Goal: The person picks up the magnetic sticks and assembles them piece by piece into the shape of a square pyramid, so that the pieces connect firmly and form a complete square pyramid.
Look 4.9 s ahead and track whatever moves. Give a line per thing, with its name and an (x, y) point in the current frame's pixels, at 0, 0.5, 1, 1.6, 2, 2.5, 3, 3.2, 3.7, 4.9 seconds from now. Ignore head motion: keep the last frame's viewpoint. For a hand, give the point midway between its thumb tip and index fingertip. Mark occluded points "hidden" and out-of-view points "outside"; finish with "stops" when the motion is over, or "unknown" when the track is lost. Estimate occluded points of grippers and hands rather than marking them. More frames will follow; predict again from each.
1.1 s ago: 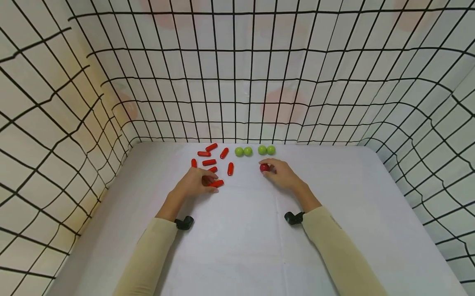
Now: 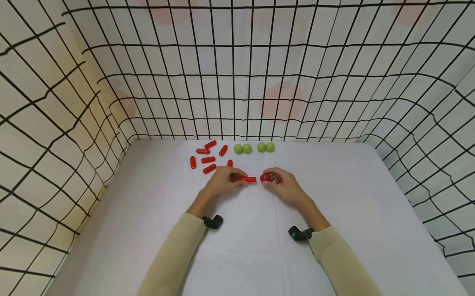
green magnetic ball: (238, 149) (238, 149) (238, 149) (238, 149) (238, 149) (239, 149) (240, 157) (238, 165) (240, 178) (248, 178)
red magnetic stick: (249, 179) (252, 180) (253, 180) (253, 180) (253, 180) (254, 180) (254, 180) (254, 180) (255, 179) (259, 182)
left hand: (249, 180) (252, 180) (252, 180) (245, 160) (245, 150) (245, 150) (244, 157) (242, 166) (246, 180) (239, 171)

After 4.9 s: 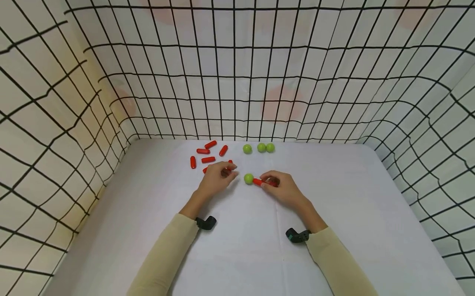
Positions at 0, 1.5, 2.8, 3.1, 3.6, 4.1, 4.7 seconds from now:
green magnetic ball: (249, 178) (268, 175) stops
red magnetic stick: (259, 183) (268, 186) (264, 192) stops
red magnetic stick: (230, 165) (241, 173) (251, 176) stops
left hand: (240, 171) (243, 173) (253, 177) (253, 176) (253, 168) (254, 150) (252, 153)

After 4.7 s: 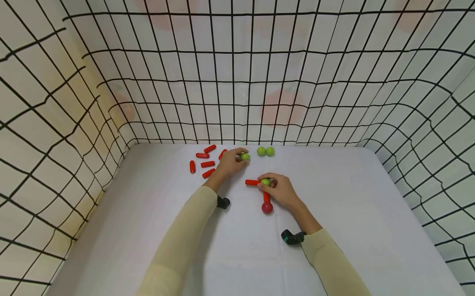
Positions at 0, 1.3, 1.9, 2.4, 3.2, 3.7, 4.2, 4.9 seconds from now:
dark red magnetic ball: (267, 208) (269, 206) (266, 206) (264, 207) (252, 210) (242, 204) (240, 203) (238, 202)
green magnetic ball: (266, 183) (266, 181) (266, 181) (266, 182) (274, 199) (270, 203) stops
green magnetic ball: (245, 157) (238, 179) (241, 181) (241, 180) (260, 179) (264, 181) stops
red magnetic stick: (266, 197) (268, 195) (266, 195) (265, 196) (264, 204) (256, 204) stops
red magnetic stick: (252, 183) (254, 182) (253, 182) (253, 182) (265, 186) stops
red magnetic stick: (209, 173) (209, 173) (209, 173) (209, 173) (208, 174) (214, 175) (234, 176) (251, 180)
left hand: (251, 157) (243, 179) (246, 181) (245, 179) (217, 173) (219, 173) (237, 176) (253, 180)

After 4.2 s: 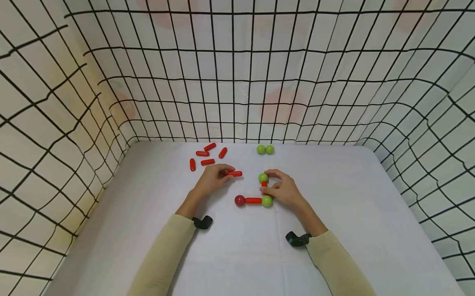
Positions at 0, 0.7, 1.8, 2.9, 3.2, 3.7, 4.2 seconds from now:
green magnetic ball: (260, 150) (260, 150) (260, 150) (260, 150) (260, 150) (257, 151) (249, 155)
red magnetic stick: (235, 173) (251, 178) stops
left hand: (237, 174) (252, 178) (253, 178) (263, 152) (263, 154) (262, 154) (255, 155)

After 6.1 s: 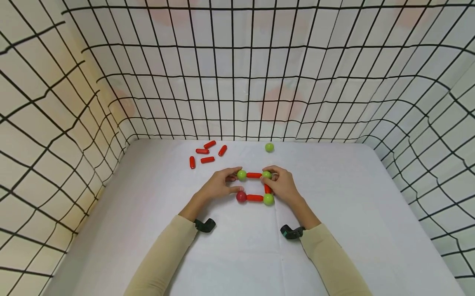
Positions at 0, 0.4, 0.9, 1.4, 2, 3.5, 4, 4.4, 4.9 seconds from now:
red magnetic stick: (192, 162) (192, 162) (192, 161) (193, 162) (226, 181) (243, 185) stops
left hand: (246, 178) (233, 173) (201, 159) (197, 160) (231, 178) (244, 179) (241, 177) (226, 167) (212, 160)
right hand: (265, 174) (261, 174) (260, 176) (262, 176) (263, 176) (267, 178) (267, 185) stops

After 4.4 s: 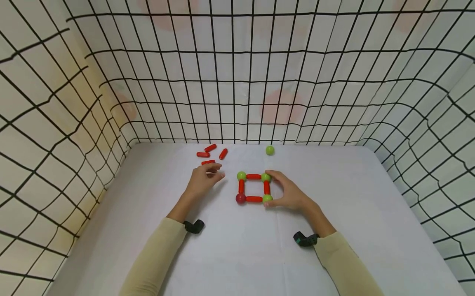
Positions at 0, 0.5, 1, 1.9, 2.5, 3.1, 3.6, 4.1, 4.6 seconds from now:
dark red magnetic ball: (240, 199) (239, 198) (240, 197) (240, 198) (242, 199) (252, 201) (266, 198) stops
green magnetic ball: (268, 200) (267, 198) (267, 198) (267, 198) (268, 196) (268, 184) (265, 176) stops
green magnetic ball: (266, 178) (265, 176) (266, 176) (266, 177) (263, 174) (249, 170) (241, 174) stops
green magnetic ball: (241, 176) (241, 174) (241, 175) (241, 175) (239, 176) (233, 186) (239, 196) stops
red magnetic stick: (254, 199) (253, 198) (253, 198) (253, 198) (254, 197) (261, 192) (266, 184) stops
red magnetic stick: (267, 188) (266, 187) (267, 187) (267, 187) (265, 185) (258, 177) (253, 175) stops
red magnetic stick: (254, 177) (254, 175) (253, 175) (253, 175) (251, 175) (242, 178) (240, 184) stops
red magnetic stick: (241, 187) (241, 186) (241, 186) hidden hidden (242, 193) (252, 197) stops
red magnetic stick: (208, 162) (208, 163) (211, 169) (239, 186) (242, 191) (252, 193) (266, 190) stops
left hand: (227, 170) (212, 163) (213, 169) (241, 188) (245, 190) (238, 186) (244, 197) (236, 174) (232, 156)

